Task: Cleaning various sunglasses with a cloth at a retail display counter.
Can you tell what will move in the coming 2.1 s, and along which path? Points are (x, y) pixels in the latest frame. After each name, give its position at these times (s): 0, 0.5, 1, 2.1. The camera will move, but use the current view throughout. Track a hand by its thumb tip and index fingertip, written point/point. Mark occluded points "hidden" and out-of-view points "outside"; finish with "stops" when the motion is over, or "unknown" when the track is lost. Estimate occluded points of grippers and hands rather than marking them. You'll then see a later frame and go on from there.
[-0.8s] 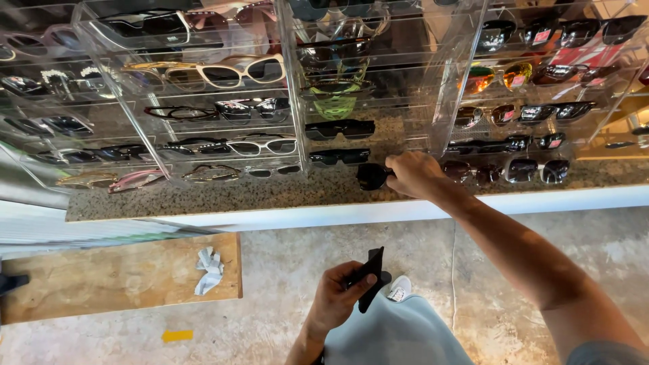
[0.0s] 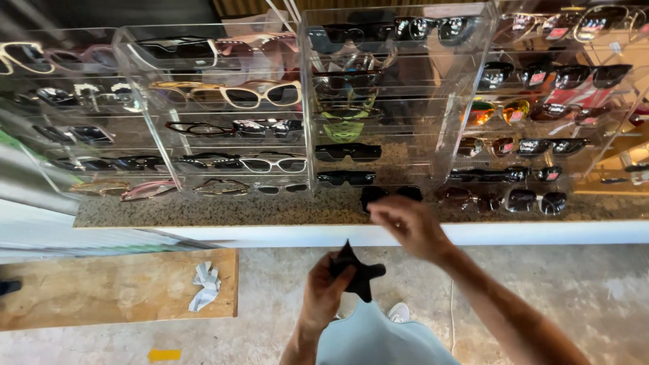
black cleaning cloth: (356, 273) (340, 267) (324, 273) (328, 269)
dark narrow-framed sunglasses: (346, 80) (341, 87) (366, 57) (331, 212)
left hand: (351, 267)/(354, 262) (330, 260)/(333, 256) (318, 272)/(320, 267) (323, 265)/(327, 260)
right hand: (376, 214)/(372, 207) (356, 86)/(354, 76) (377, 67)/(378, 65) (338, 213)/(337, 203)

